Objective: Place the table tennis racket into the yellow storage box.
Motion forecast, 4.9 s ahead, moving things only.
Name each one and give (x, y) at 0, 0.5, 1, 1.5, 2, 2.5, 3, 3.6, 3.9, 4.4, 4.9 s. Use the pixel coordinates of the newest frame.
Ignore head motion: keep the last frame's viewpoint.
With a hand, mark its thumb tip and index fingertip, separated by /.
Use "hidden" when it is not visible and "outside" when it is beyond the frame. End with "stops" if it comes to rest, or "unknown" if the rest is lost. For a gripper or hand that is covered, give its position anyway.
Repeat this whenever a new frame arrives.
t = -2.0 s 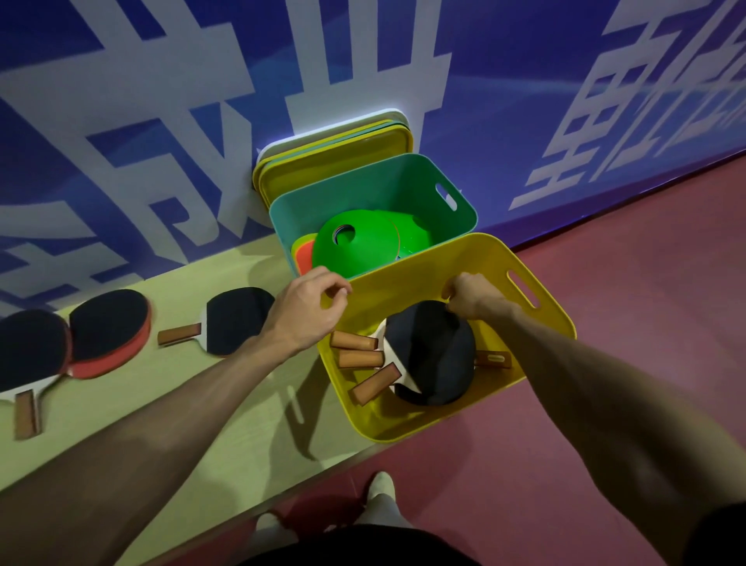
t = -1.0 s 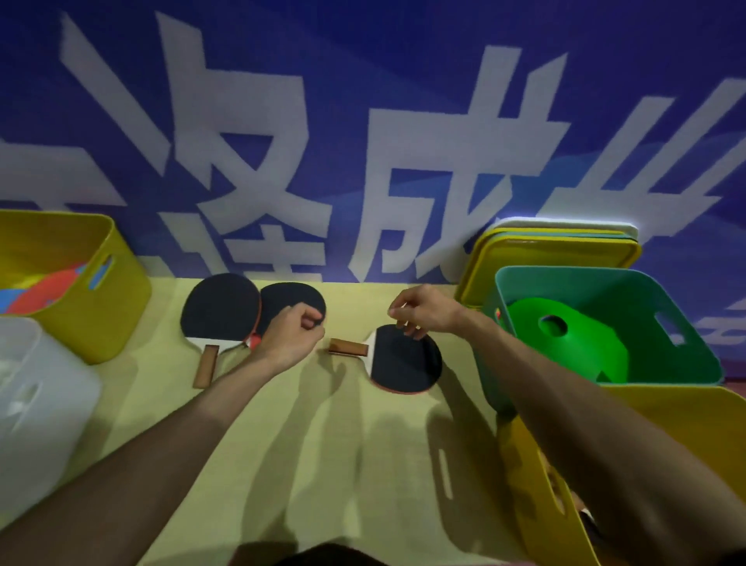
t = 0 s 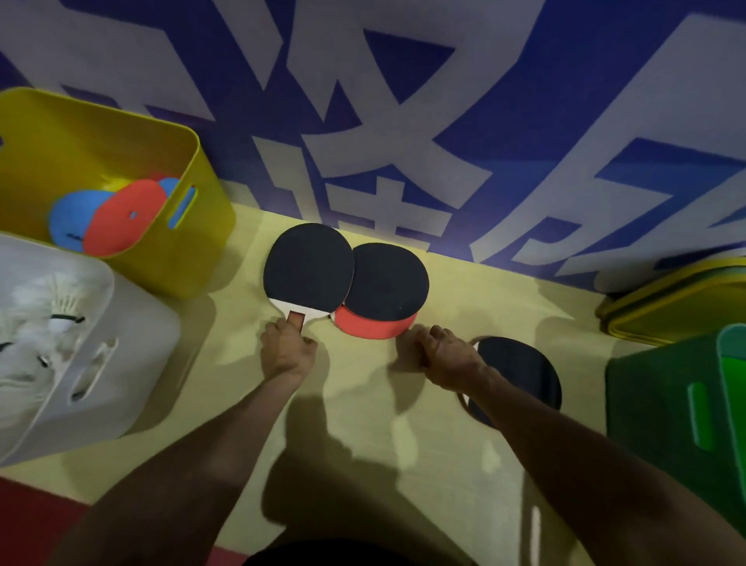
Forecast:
black table tennis racket: (308, 272) (306, 298) (412, 297) outside outside outside outside outside hidden hidden hidden
black table tennis racket: (513, 378) (523, 385) (534, 373) outside outside outside outside outside stops
left hand: (307, 336)/(290, 328) (332, 364)/(314, 365) (420, 408)/(411, 383) (632, 564)/(649, 504) outside outside outside outside (600, 439)/(611, 428) (325, 325)/(321, 285) (310, 290)/(312, 263)
right hand: (423, 361)/(416, 331) (447, 368)/(440, 344) (655, 338)/(663, 332) outside outside outside outside outside outside/(715, 445) (429, 341)/(427, 321) (398, 282)/(402, 271)

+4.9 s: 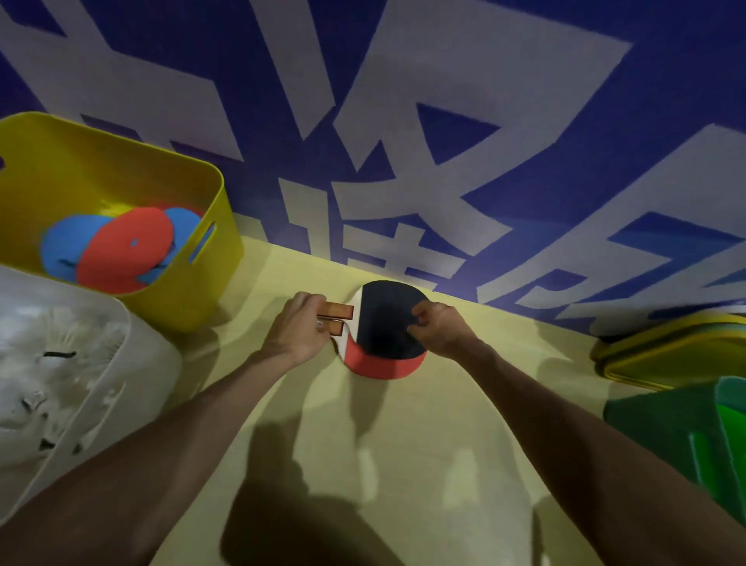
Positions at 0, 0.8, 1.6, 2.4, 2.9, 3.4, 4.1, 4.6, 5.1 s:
black table tennis racket with red edge: (387, 319) (345, 292) (295, 292) (513, 324) outside outside outside stops
red and black table tennis racket: (384, 362) (382, 342) (407, 352) (599, 411) outside outside outside outside outside
left hand: (323, 330)/(324, 301) (297, 320)/(285, 319) (277, 348)/(271, 350) (462, 411)/(445, 387) outside/(699, 548) outside outside outside outside
right hand: (412, 323)/(414, 312) (410, 329)/(415, 317) (335, 360)/(326, 334) (745, 410)/outside outside outside outside outside outside

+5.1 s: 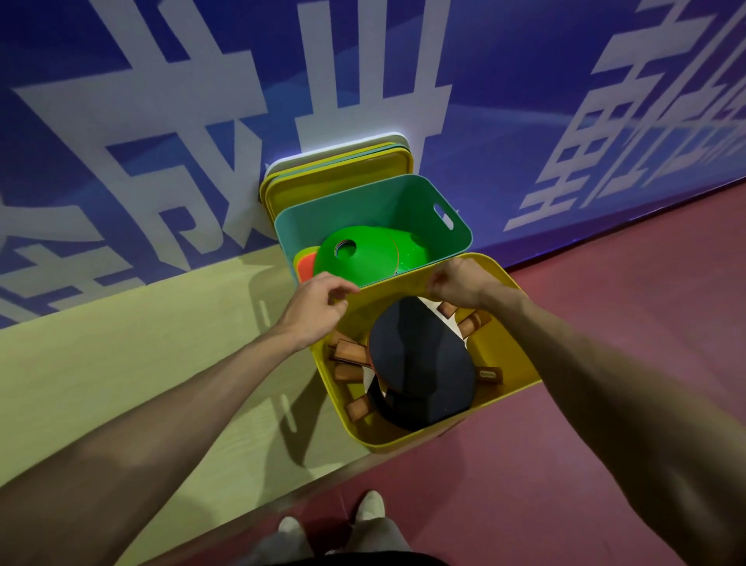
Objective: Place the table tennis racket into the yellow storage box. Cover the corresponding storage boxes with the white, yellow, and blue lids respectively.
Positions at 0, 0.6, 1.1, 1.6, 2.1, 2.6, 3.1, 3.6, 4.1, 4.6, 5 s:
white plastic lid: (336, 147) (336, 147) (336, 147) (336, 147) (335, 153) (331, 146) (306, 128) (234, 110) (76, 153) outside outside
left hand: (345, 299)/(359, 289) (270, 255)/(280, 249) (184, 184)/(198, 181) (262, 159)/(266, 172) (283, 163)/(266, 181) (270, 147)/(258, 170) (225, 116)/(213, 136) (102, 87)/(118, 119) outside outside outside
right hand: (432, 288)/(432, 292) (342, 263)/(341, 266) (299, 187)/(308, 190) (371, 129)/(384, 128) (386, 131)/(398, 144) (379, 114)/(399, 129) (362, 72)/(385, 80) (302, 22)/(323, 31) (198, 83)/(214, 111) (96, 220)/(114, 208) (33, 266)/(75, 245)

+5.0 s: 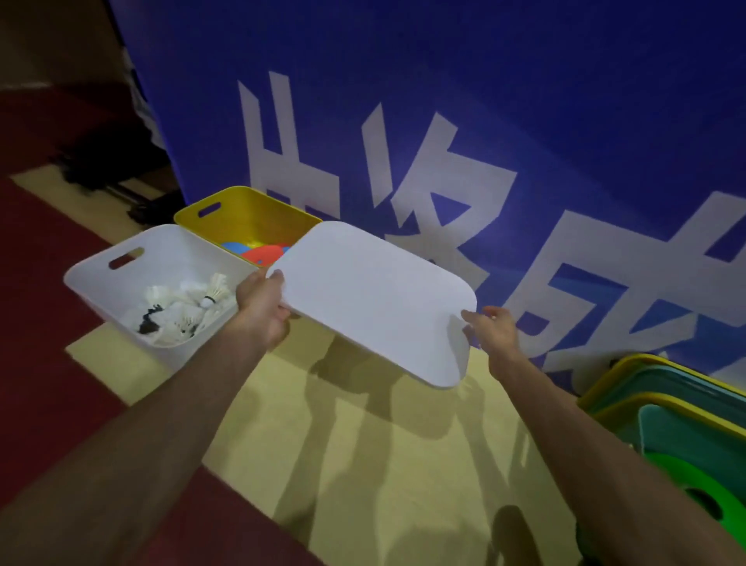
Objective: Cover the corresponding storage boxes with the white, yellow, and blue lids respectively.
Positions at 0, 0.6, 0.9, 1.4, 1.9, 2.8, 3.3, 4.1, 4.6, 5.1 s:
white plastic lid: (373, 301) (278, 317) (187, 284) (154, 289) (159, 296) stops
left hand: (283, 275)/(281, 268) (169, 264)/(174, 271) (89, 278)/(90, 262) (65, 296)/(70, 299) (80, 311)/(80, 310) (76, 271)/(73, 270) (66, 270)/(57, 269) (67, 276)/(65, 264) (64, 276)/(61, 264) (88, 278)/(85, 257)
right hand: (462, 312)/(482, 311) (370, 291)/(365, 305) (281, 255)/(284, 264) (233, 257)/(245, 252) (238, 269)/(247, 263) (235, 264)/(243, 262) (231, 264)/(240, 265) (242, 271)/(254, 276) (250, 267)/(256, 274) (224, 267)/(233, 268)

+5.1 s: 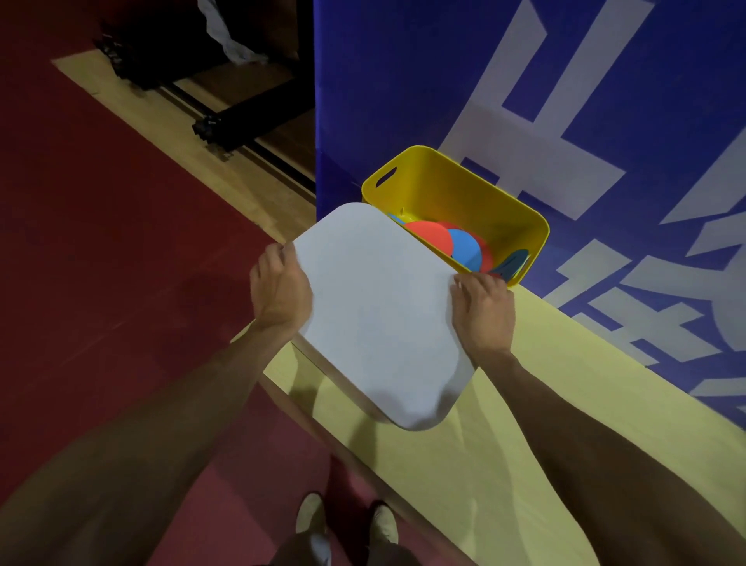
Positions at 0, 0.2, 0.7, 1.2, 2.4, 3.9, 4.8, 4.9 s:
white plastic lid: (380, 315) (385, 319) (390, 325) (387, 332) (385, 300) (365, 281) stops
left hand: (294, 278)/(288, 247) (313, 264)/(310, 236) (318, 260)/(312, 228) (294, 240)/(294, 258) (312, 296)/(314, 276) (423, 299)/(433, 289) outside outside
right hand: (461, 285)/(461, 281) (431, 282)/(432, 264) (409, 271)/(418, 253) (344, 225)/(346, 204) (364, 333)/(362, 306) (555, 370)/(538, 353) outside outside

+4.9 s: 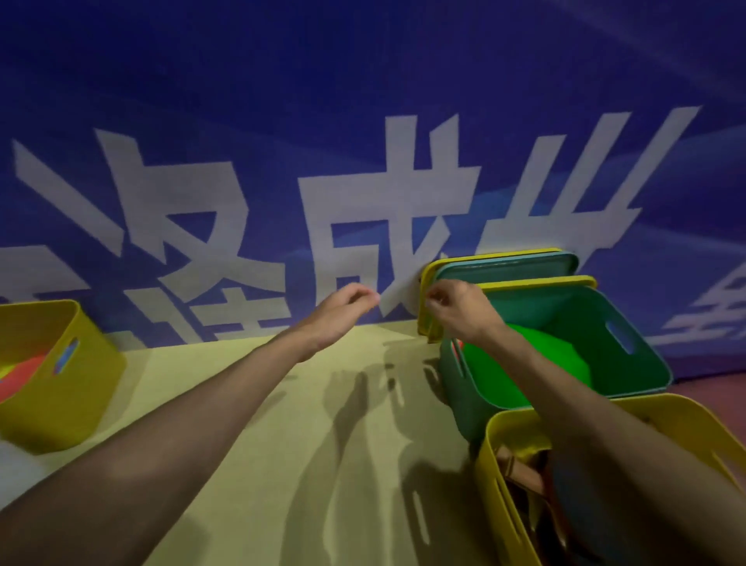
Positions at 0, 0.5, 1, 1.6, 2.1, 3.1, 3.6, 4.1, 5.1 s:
yellow plastic lid: (490, 257) (490, 257) (478, 293) (342, 302) (225, 310) (115, 326) (102, 338) (116, 357) (107, 362)
left hand: (378, 295)/(381, 299) (417, 276)/(411, 266) (422, 272)/(423, 271) (292, 243)/(287, 243) (48, 285)/(51, 286) outside outside outside outside
right hand: (428, 301)/(429, 306) (473, 255)/(472, 250) (474, 255)/(472, 250) (401, 239)/(401, 236) (307, 262)/(298, 304) (90, 315)/(114, 327) (2, 343)/(60, 331) (19, 355)/(65, 345) (21, 347)/(72, 333)

